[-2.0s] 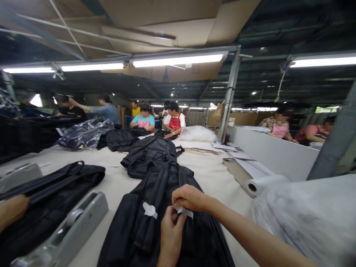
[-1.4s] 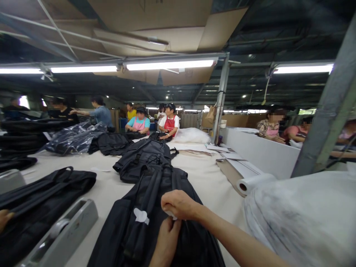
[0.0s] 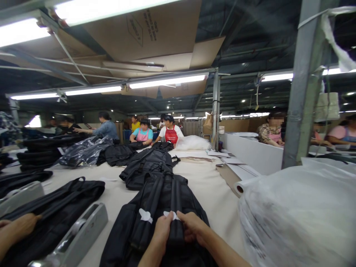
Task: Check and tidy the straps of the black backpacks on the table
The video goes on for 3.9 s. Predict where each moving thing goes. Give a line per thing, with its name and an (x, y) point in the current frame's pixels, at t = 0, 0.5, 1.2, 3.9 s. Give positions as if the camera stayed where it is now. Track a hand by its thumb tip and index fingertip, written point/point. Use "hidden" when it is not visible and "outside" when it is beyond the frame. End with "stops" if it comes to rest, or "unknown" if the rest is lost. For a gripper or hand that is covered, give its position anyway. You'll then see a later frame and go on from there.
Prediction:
black backpack with white-wrapped straps: (159, 224) (162, 226) (163, 231) (161, 187)
left hand: (174, 208)/(175, 219) (145, 204)/(145, 214) (148, 237)/(150, 237) unknown
right hand: (174, 210)/(179, 223) (182, 204)/(183, 221) (186, 211)/(189, 220) unknown

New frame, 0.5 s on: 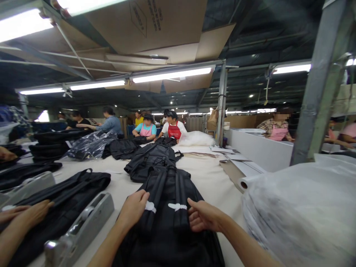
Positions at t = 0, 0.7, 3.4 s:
black backpack with white-wrapped straps: (166, 219) (166, 223) (165, 181)
left hand: (150, 197)/(149, 206) (152, 228)/(154, 227) unknown
right hand: (186, 198)/(186, 215) (189, 204)/(192, 214) unknown

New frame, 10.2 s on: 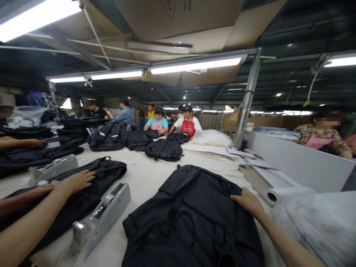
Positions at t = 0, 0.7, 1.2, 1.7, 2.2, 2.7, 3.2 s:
black backpack with top flap: (192, 221) (189, 214) (187, 209) (183, 217) (179, 204) (180, 199) (179, 199)
left hand: (94, 166)/(87, 182) (159, 162)/(159, 151) unknown

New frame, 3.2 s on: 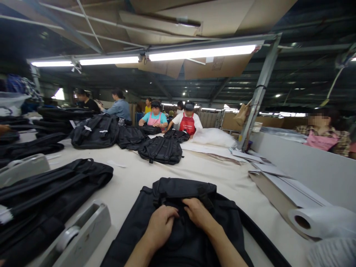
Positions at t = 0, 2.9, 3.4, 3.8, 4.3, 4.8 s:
black backpack with top flap: (178, 226) (179, 240) (180, 235) (184, 247) (184, 242) (178, 224)
right hand: (187, 206)/(179, 204) (190, 209)/(180, 205) (186, 205)/(179, 207) (188, 229)/(179, 225) (192, 231)/(195, 246) (186, 213)/(182, 208)

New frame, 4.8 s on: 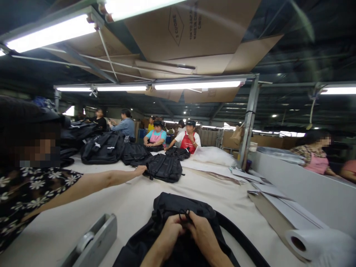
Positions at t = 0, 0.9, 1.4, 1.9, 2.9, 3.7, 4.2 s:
black backpack with top flap: (179, 236) (174, 244) (176, 237) (172, 235) (173, 241) (180, 244) (181, 239)
left hand: (183, 231)/(191, 225) (172, 222)/(179, 225) (166, 223)/(170, 222) (167, 224)/(172, 223) (167, 216)/(172, 219) (176, 234)/(180, 228) (193, 238)/(193, 223)
right hand: (186, 226)/(183, 221) (180, 226)/(180, 226) (173, 206)/(170, 208) unknown

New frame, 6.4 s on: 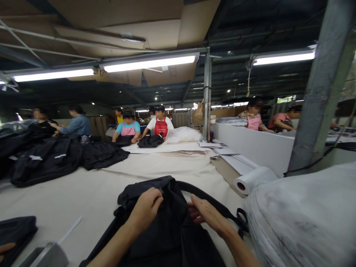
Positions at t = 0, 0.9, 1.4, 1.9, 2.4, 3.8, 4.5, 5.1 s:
black backpack with top flap: (156, 228) (143, 237) (149, 224) (154, 226) (153, 228) (153, 226) (151, 225) (151, 222)
left hand: (165, 200)/(164, 208) (111, 211)/(116, 217) (118, 224)/(127, 206) (128, 205)/(127, 206) (121, 209)/(124, 208) (122, 228)/(123, 222) (117, 219)/(115, 219) (124, 211)/(123, 213)

